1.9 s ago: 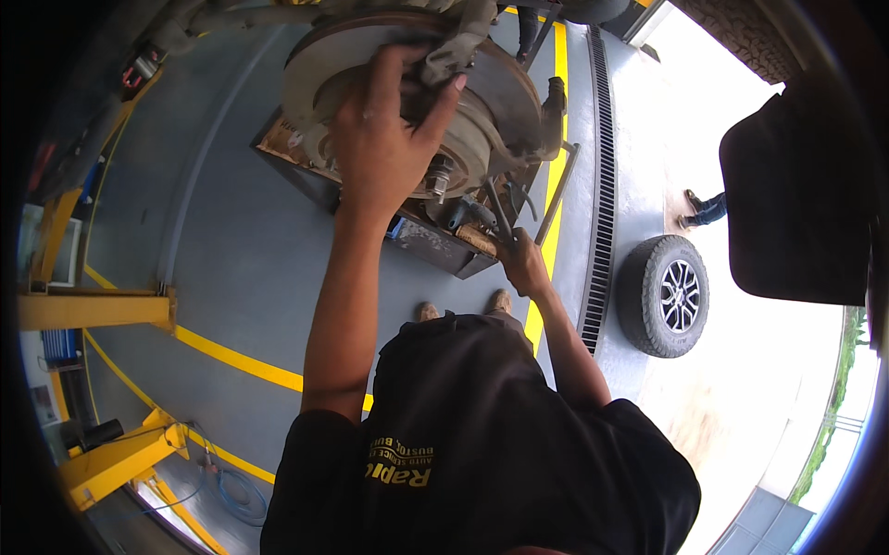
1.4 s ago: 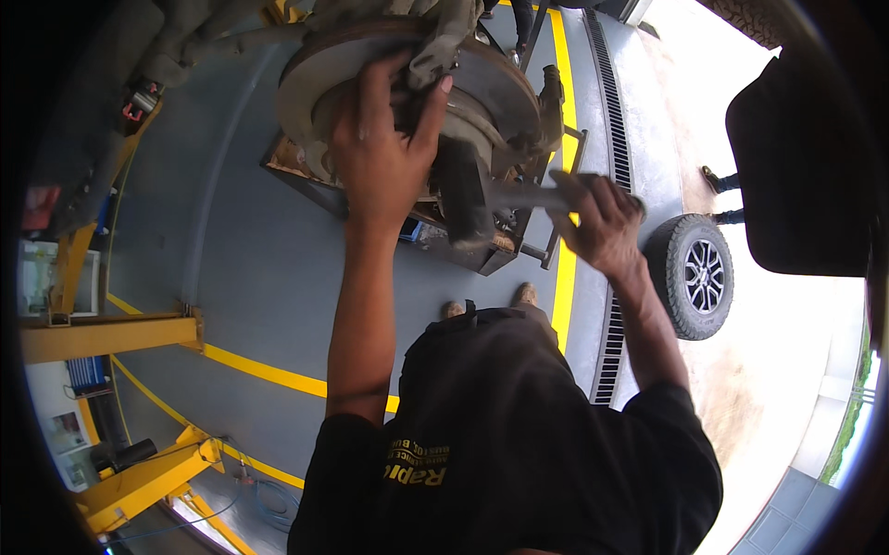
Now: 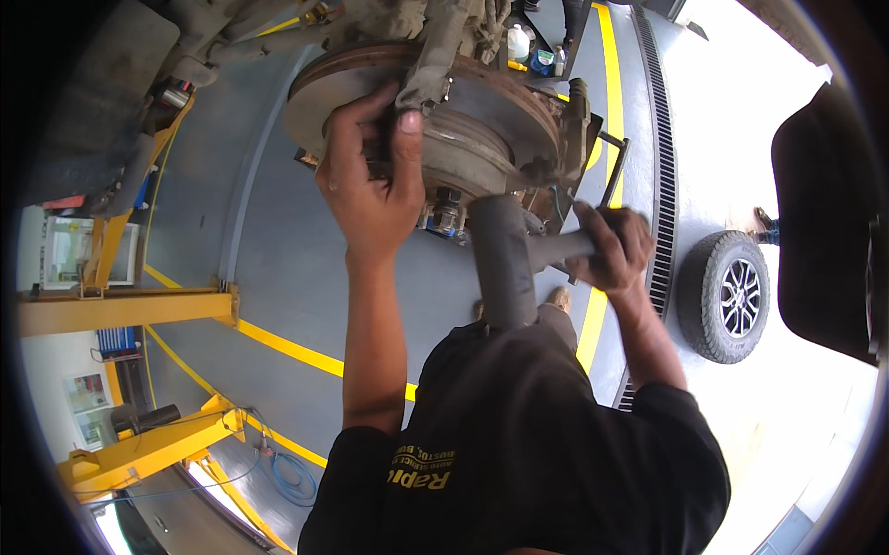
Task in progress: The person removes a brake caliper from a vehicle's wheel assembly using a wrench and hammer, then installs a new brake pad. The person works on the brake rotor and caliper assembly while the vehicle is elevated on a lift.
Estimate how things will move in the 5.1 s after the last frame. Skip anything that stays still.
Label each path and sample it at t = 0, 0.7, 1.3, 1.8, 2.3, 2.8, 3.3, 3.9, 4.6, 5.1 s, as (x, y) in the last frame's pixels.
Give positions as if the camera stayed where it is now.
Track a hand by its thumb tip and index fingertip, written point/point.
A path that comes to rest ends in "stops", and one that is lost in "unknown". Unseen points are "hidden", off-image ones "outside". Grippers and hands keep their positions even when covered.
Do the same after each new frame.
black mallet: (539, 253) (538, 189) (559, 244) (513, 222) (534, 242) (538, 216) (535, 211) (502, 204) (491, 205) (626, 256)
left hand: (421, 116)/(389, 93) (391, 113)/(373, 98) (385, 105)/(372, 95) (382, 105)/(369, 95) (383, 104)/(368, 95) (382, 103)/(365, 104) (379, 105)/(365, 106) (385, 103)/(370, 101) (382, 97)/(365, 96) (532, 187)/(529, 160)
right hand: (559, 246)/(580, 200) (485, 245)/(423, 260) (472, 243)/(409, 257) (474, 248)/(406, 271) (471, 272)/(400, 281) (466, 228)/(405, 260) (472, 232)/(415, 263) (474, 228)/(424, 262) (448, 234)/(419, 262) (609, 240)/(607, 243)

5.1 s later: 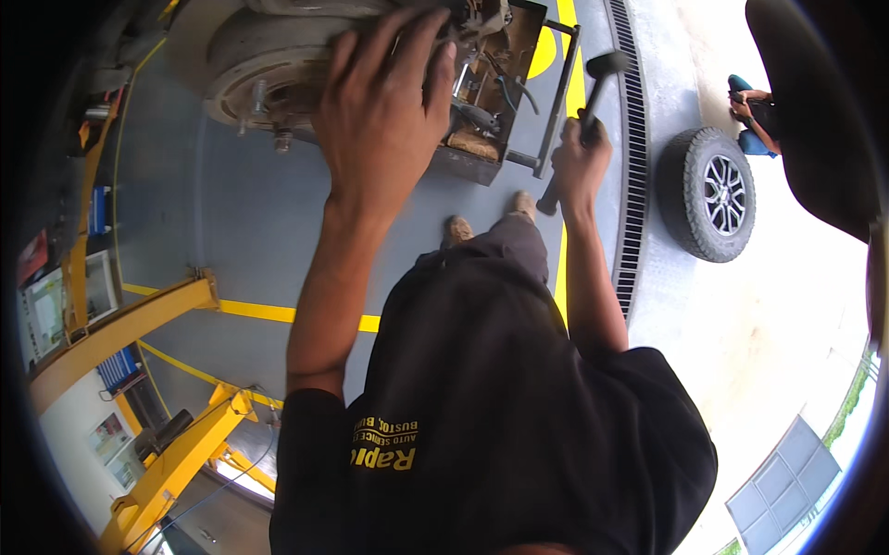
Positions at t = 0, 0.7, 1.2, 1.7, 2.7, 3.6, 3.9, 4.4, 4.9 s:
black mallet: (590, 111) (515, 71) (510, 48) (523, 41) stops
screwdriver with dark grey-blue handle: (457, 104) (457, 104) (440, 122) (430, 132) hidden hidden hidden hidden hidden
small metal brake pad clip: hidden hidden hidden hidden (512, 92) (495, 95) (504, 98) (532, 88) (535, 84)
left hand: (449, 43)/(438, 13) (393, 181)/(395, 166) (463, 131)/(472, 101) (428, 145)/(435, 116) (464, 122)/(459, 110) (492, 99)/(485, 93) (495, 101)/(494, 98) (512, 102)/(507, 99) (517, 94)/(498, 70)
right hand: (573, 120)/(571, 125) (501, 70)/(488, 50) (500, 94)/(487, 75) (488, 100)/(479, 88) (527, 81)/(507, 76) (514, 91)/(507, 83) (522, 90)/(513, 78) (549, 79)/(539, 61) (561, 44)/(543, 47)

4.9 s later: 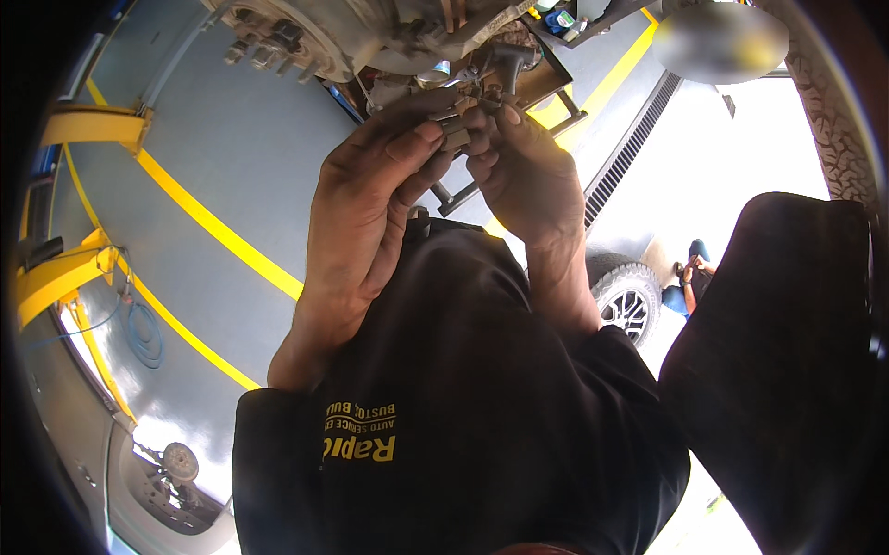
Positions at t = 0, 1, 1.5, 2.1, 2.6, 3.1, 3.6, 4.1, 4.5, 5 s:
small metal brake pad clip: (453, 130) (418, 117) (431, 100) (430, 84) (428, 60) (369, 69) (372, 79) (384, 66) (382, 77) (312, 146)
small metal brake pad clip: (486, 100) (435, 39) (505, 21) hidden hidden hidden hidden hidden hidden hidden
left hand: (422, 130)/(433, 98) (424, 122)/(420, 116) (420, 112)/(422, 103) (408, 61)/(401, 47) (400, 63)/(415, 68) (346, 72)/(367, 73) (343, 70)/(359, 67) (348, 58)/(375, 55) (345, 68)/(367, 67) (303, 139)/(310, 142)
right hand: (516, 109)/(496, 102) (467, 31)/(461, 15) (509, 29)/(495, 14) (485, 58)/(491, 38) (436, 85)/(432, 74) (445, 59)/(466, 36) (453, 60)/(469, 40) (395, 90)/(424, 67) (391, 109)/(425, 87) (460, 137)/(461, 130)

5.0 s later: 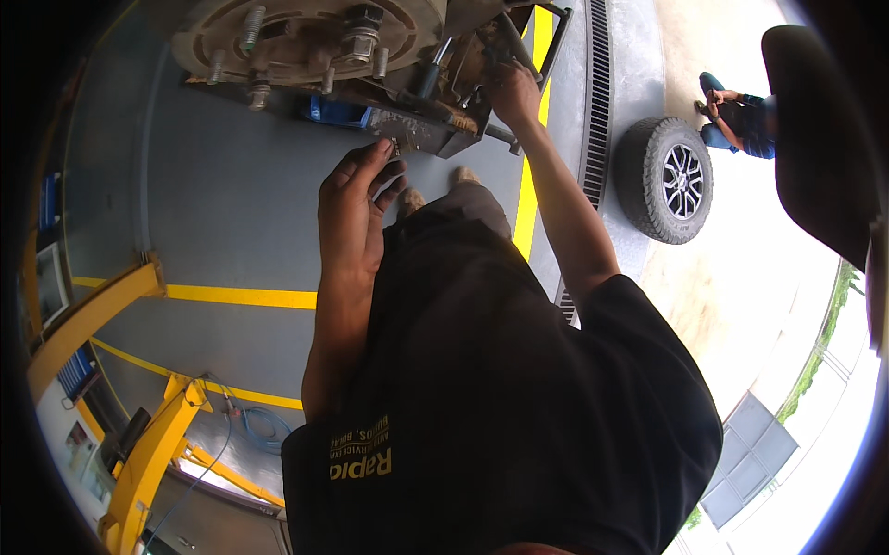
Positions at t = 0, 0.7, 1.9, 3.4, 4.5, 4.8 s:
small metal brake pad clip: (392, 147) (427, 138) hidden hidden (399, 78) (400, 87)
small metal brake pad clip: hidden (476, 96) (449, 108) (526, 5) (488, 10) (445, 24)
left hand: (381, 145)/(385, 145) (414, 136)/(419, 134) (423, 100)/(438, 90) (500, 32)/(508, 46) (327, 76)/(387, 46) (281, 70)/(381, 54)
right hand: (485, 81)/(482, 74) (492, 86)/(488, 78) (474, 125)/(488, 111) (569, 36)/(563, 8) (554, 13)/outside (485, 44)/(477, 4)

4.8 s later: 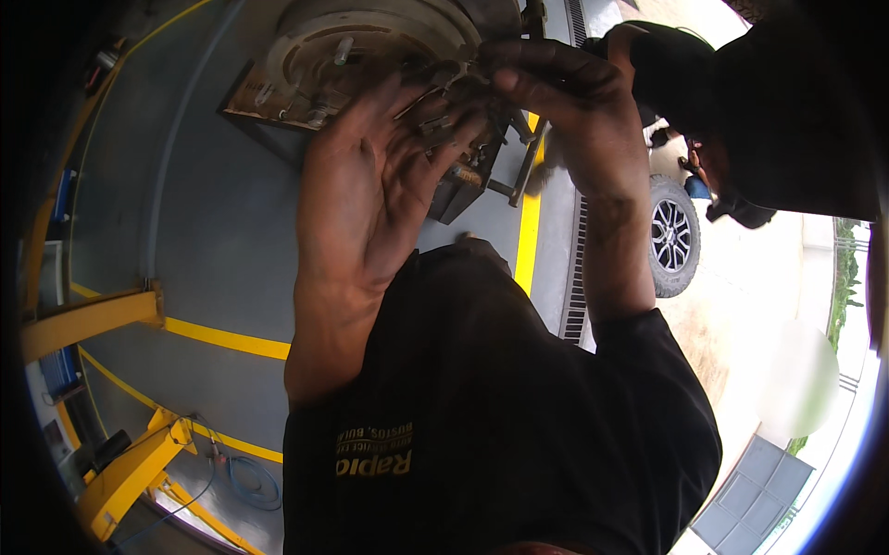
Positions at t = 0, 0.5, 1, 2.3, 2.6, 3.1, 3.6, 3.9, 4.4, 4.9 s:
small metal brake pad clip: (445, 105) (443, 119) hidden (415, 170) (415, 180) (440, 152) (459, 132) (449, 122) (307, 126) hidden
small metal brake pad clip: (475, 67) (502, 48) (502, 48) hidden hidden hidden hidden hidden hidden hidden
left hand: (380, 72)/(437, 80) (432, 74)/(453, 66) (494, 97)/(483, 60) (412, 163)/(422, 166) (414, 167)/(422, 168) (459, 145)/(454, 141) (462, 126)/(457, 129) (448, 117)/(451, 121) (315, 110)/(321, 113) (343, 83)/(340, 69)
right hand: (500, 79)/(494, 56) (526, 56)/(527, 43) (519, 56)/(516, 38) (506, 136)/(503, 129) (486, 135)/(491, 122) (476, 132)/(483, 126) (436, 167)/(448, 159) (431, 163)/(439, 153) (452, 154)/(460, 149) (443, 156)/(459, 141)

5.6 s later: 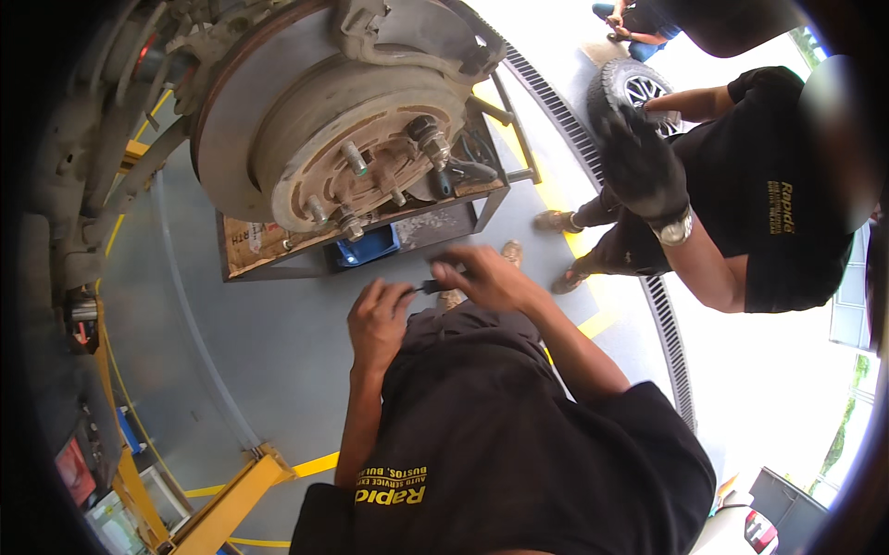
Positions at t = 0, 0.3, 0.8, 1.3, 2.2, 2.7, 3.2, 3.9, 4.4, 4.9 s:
screwdriver with dark grey-blue handle: (432, 287) (535, 239) hidden hidden (532, 142) (546, 143) (542, 139) (530, 122) (531, 129) (534, 118)
left hand: (410, 295)/(404, 287) (505, 216)/(497, 195) (512, 145)/(504, 136) (484, 152)/(472, 133) (493, 86)/(491, 81) (500, 94)/(510, 85) (494, 92)/(514, 88) (492, 74)/(509, 81) (498, 70)/(517, 88) (495, 74)/(517, 83)
right hand: (437, 264)/(444, 260) (534, 263)/(545, 249) (539, 204)/(536, 190) (423, 108)/(410, 81) (537, 178)/(540, 127) (549, 162)/(543, 133) (554, 166)/(549, 127) (536, 142)/(527, 121) (536, 144)/(516, 117) (537, 131)/(520, 99)

